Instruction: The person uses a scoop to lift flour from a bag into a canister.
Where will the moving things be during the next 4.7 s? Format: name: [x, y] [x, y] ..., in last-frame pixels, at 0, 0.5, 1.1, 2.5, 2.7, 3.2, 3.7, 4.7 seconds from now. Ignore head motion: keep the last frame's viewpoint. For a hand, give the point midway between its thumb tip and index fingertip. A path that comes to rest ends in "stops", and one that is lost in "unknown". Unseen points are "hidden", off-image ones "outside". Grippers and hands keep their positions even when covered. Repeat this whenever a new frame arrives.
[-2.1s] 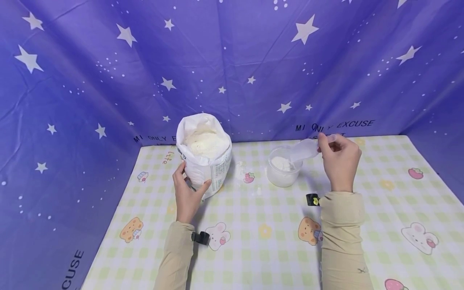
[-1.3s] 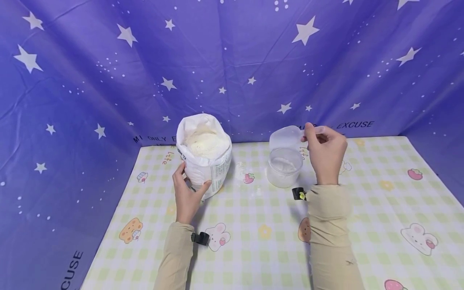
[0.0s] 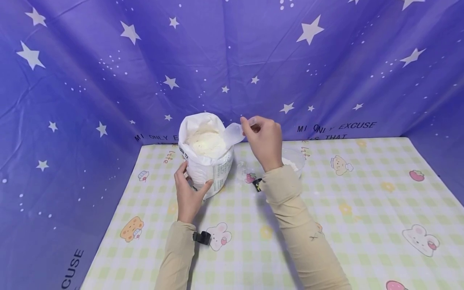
translucent plastic scoop: [235, 133] [230, 135] [229, 135] [212, 142] [214, 143] [213, 144] [215, 144] [221, 142]
right hand: [248, 124] [241, 126] [241, 126] [223, 141] [223, 141] [222, 141] [225, 140] [239, 135]

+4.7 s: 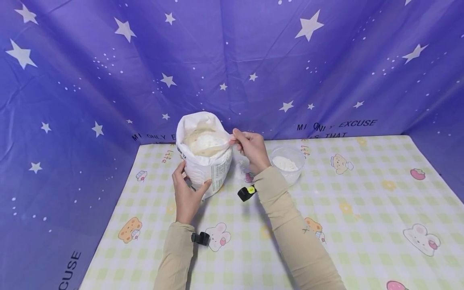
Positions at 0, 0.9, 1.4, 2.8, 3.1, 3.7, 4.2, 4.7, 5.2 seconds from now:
translucent plastic scoop: [219, 142] [241, 139] [259, 139] [304, 147] [307, 148] stops
right hand: [237, 135] [265, 132] [286, 134] [334, 140] [336, 140] [331, 141] stops

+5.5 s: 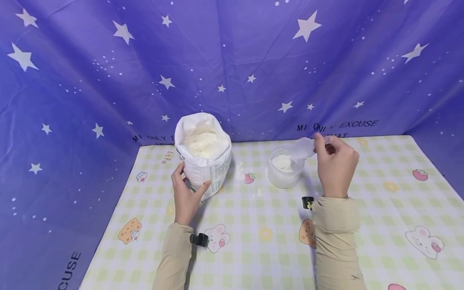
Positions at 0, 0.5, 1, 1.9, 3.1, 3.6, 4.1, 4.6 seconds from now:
translucent plastic scoop: [304, 148] [287, 136] [249, 128] [221, 133] [209, 141] [211, 141] [204, 145] [212, 142]
right hand: [325, 140] [306, 131] [264, 125] [230, 131] [217, 134] [221, 135] [214, 142] [225, 136]

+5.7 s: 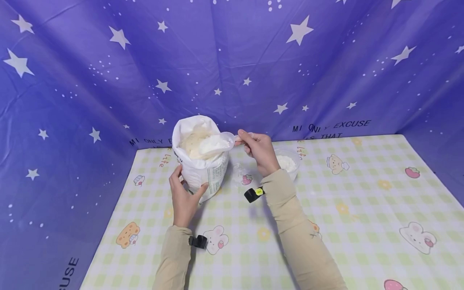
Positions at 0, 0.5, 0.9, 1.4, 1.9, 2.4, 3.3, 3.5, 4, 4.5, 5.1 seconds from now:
translucent plastic scoop: [221, 143] [240, 140] [257, 141] [277, 145] [294, 150] [299, 151] [301, 151] [302, 150] [304, 148] [300, 147] [284, 148]
right hand: [243, 136] [263, 134] [283, 137] [304, 140] [321, 141] [324, 141] [321, 142] [321, 141] [323, 141] [320, 141] [308, 145]

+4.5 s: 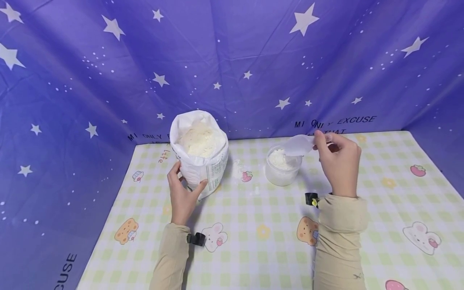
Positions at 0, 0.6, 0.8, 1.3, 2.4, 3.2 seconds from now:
translucent plastic scoop: [302, 145] [286, 146] [282, 145] [277, 147] [244, 181] [243, 186]
left hand: [198, 171] [197, 171] [198, 171] [197, 171] [209, 191] [227, 198]
right hand: [324, 138] [311, 142] [306, 143] [295, 154] [260, 190] [261, 197]

